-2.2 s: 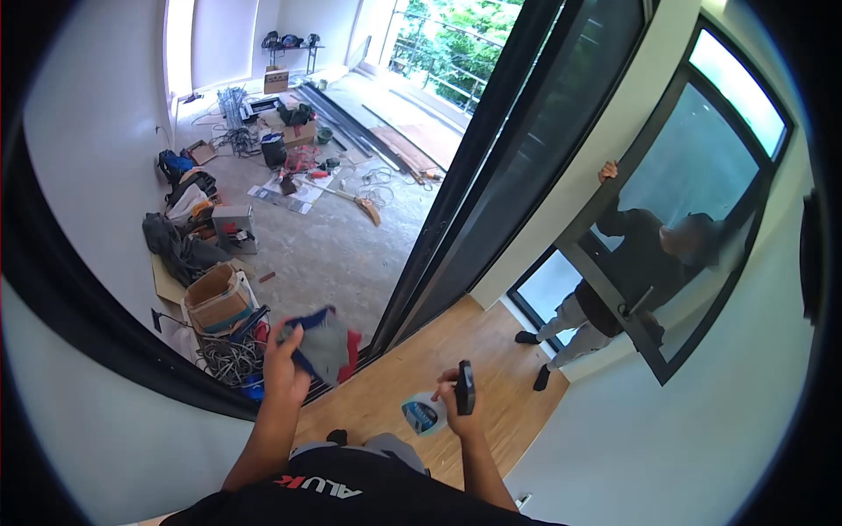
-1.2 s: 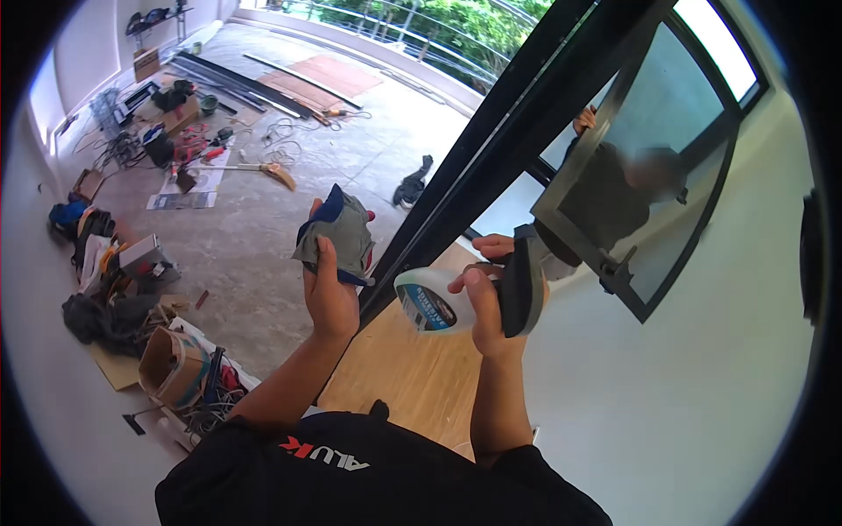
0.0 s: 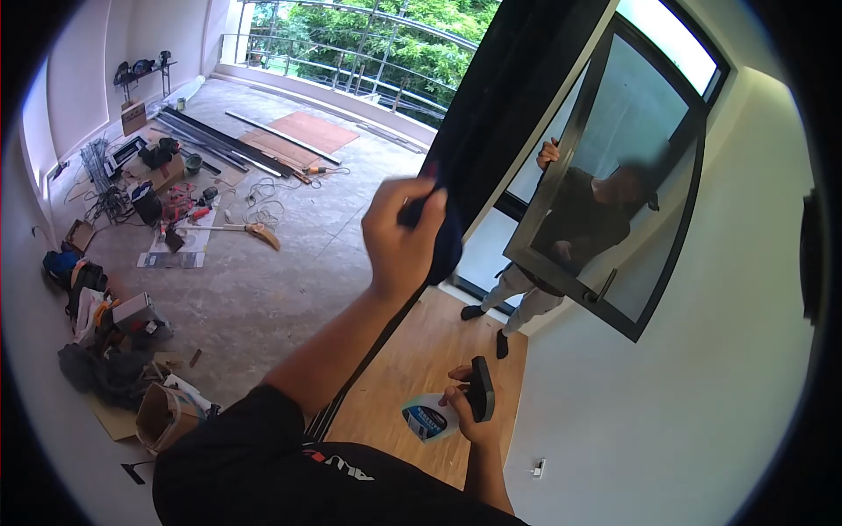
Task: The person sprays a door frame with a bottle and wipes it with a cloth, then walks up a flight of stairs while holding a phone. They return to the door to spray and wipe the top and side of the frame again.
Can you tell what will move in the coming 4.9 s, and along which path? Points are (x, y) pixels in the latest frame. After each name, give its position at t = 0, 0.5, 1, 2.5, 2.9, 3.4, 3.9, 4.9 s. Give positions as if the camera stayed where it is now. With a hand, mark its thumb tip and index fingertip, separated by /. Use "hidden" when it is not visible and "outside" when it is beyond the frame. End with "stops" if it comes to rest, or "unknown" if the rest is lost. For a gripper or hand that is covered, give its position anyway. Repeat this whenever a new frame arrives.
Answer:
white spray bottle with black trigger: (442, 410) (452, 410) (456, 419) (342, 418) (337, 422) (328, 418) (327, 419) (329, 426)
blue, grey and red cloth: (438, 234) (449, 217) (447, 183) (531, 92) (533, 103) (517, 91) hidden hidden
left hand: (436, 196)/(429, 186) (444, 185)/(437, 173) (449, 180)/(447, 162) outside outside outside unknown
right hand: (448, 389)/(456, 374) (453, 391)/(463, 373) (453, 402)/(459, 385) (333, 398)/(341, 378) (324, 401)/(336, 382) (322, 398)/(333, 379) (319, 397)/(331, 377) (329, 398)/(351, 364)

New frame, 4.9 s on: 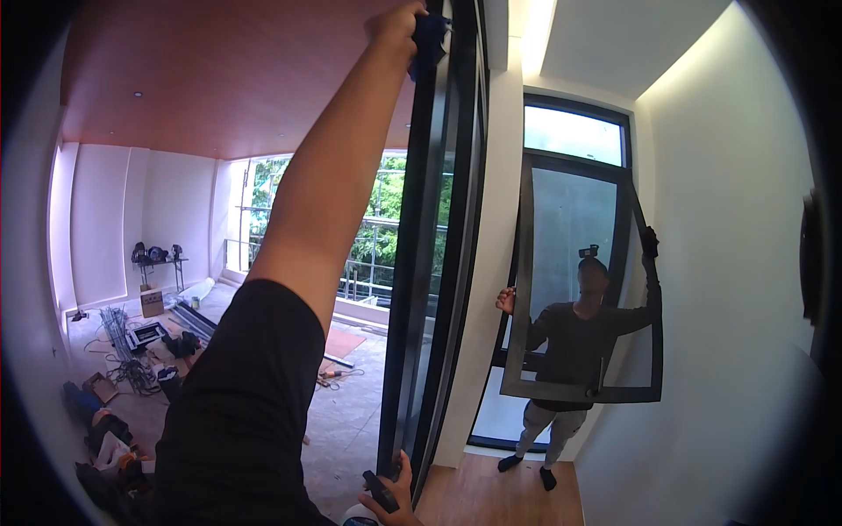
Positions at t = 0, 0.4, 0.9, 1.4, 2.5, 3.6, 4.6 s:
blue, grey and red cloth: (429, 43) (420, 105) (431, 50) (440, 50) (400, 275) hidden hidden
left hand: (422, 11)/(416, 16) (417, 57)/(413, 62) (419, 13)/(413, 15) (446, 11)/(442, 10) (422, 245)/(422, 240) outside outside
right hand: (365, 489)/(378, 463) (361, 497)/(369, 466) (452, 457)/(447, 446) (363, 496)/(370, 472) (360, 503)/(367, 489) (358, 495)/(378, 469) (354, 495)/(376, 472)

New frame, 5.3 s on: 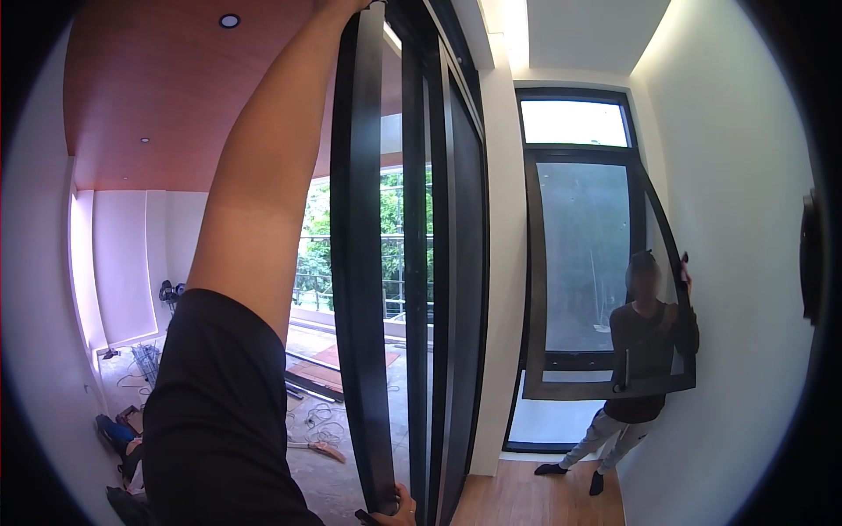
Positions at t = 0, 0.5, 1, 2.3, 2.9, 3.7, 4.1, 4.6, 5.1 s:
white spray bottle with black trigger: (367, 518) (370, 513) (368, 512) (371, 513) (375, 510) (375, 509) (375, 515) outside outside
blue, grey and red cloth: hidden (378, 18) (378, 13) hidden hidden outside (370, 18) (378, 417) (364, 336)
left hand: outside outside outside outside outside (384, 2)/outside (382, 24)/(366, 11) (385, 422)/(357, 382) (362, 321)/(354, 291)
right hand: (362, 504)/(389, 484) (359, 504)/(388, 480) (362, 501)/(392, 479) (366, 498)/(393, 475) (365, 501)/(395, 476) (363, 498)/(402, 475) (372, 495)/(403, 477) outside/(369, 505) outside/(372, 520)

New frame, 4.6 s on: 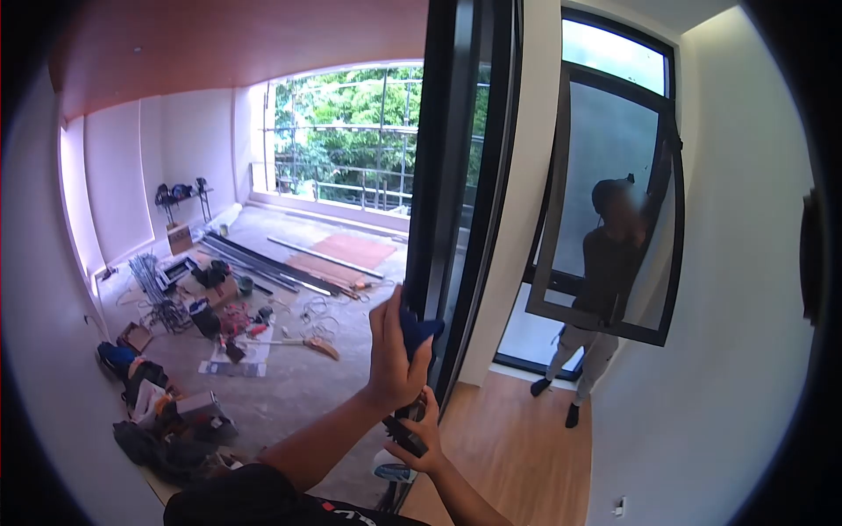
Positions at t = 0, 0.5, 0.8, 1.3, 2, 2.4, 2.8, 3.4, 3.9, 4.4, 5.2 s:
white spray bottle with black trigger: (396, 458) (396, 465) (417, 461) (400, 453) (408, 493) (397, 469) (412, 483) (407, 479) (408, 478) (412, 480) (417, 479)
blue, grey and red cloth: (418, 331) (419, 239) (409, 338) (383, 425) (357, 371) (415, 379) (411, 384) (407, 410) (404, 414) (409, 403) (410, 410)
left hand: (424, 336)/(397, 290) (420, 222)/(408, 184) (418, 336)/(397, 290) (376, 420)/(384, 404) (319, 338)/(346, 315) (406, 382)/(411, 374) (409, 389)/(412, 362) (401, 406)/(406, 385) (401, 413)/(405, 395) (402, 397)/(407, 382) (406, 403)/(408, 388)
right hand: (386, 446)/(388, 421) (390, 451)/(391, 438) (427, 453)/(434, 435) (416, 443)/(431, 421) (409, 482)/(415, 472) (399, 466)/(400, 451) (402, 476)/(402, 459) (402, 470)/(407, 443) stops

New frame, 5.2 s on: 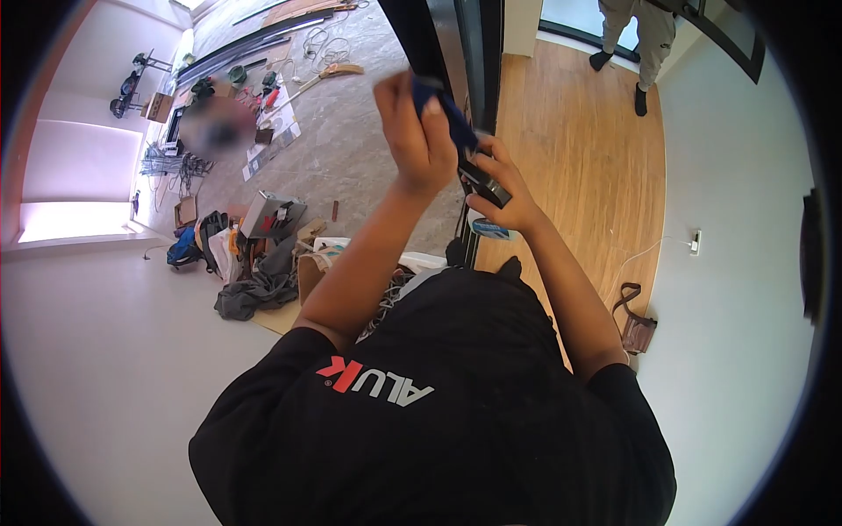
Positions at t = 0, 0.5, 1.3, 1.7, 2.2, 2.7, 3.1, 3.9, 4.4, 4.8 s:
blue, grey and red cloth: (443, 112) (449, 118) (449, 123) (419, 33) (429, 147) (417, 94) (423, 106) (422, 90) (430, 104) (441, 129)
left hand: (431, 101)/(425, 73) (433, 97)/(428, 70) (437, 108)/(427, 84) (393, 8)/outside (426, 128)/(417, 108) (392, 76)/(374, 44) (410, 87)/(402, 74) (410, 76)/(394, 62) (422, 88)/(402, 72) (441, 114)/(420, 96)

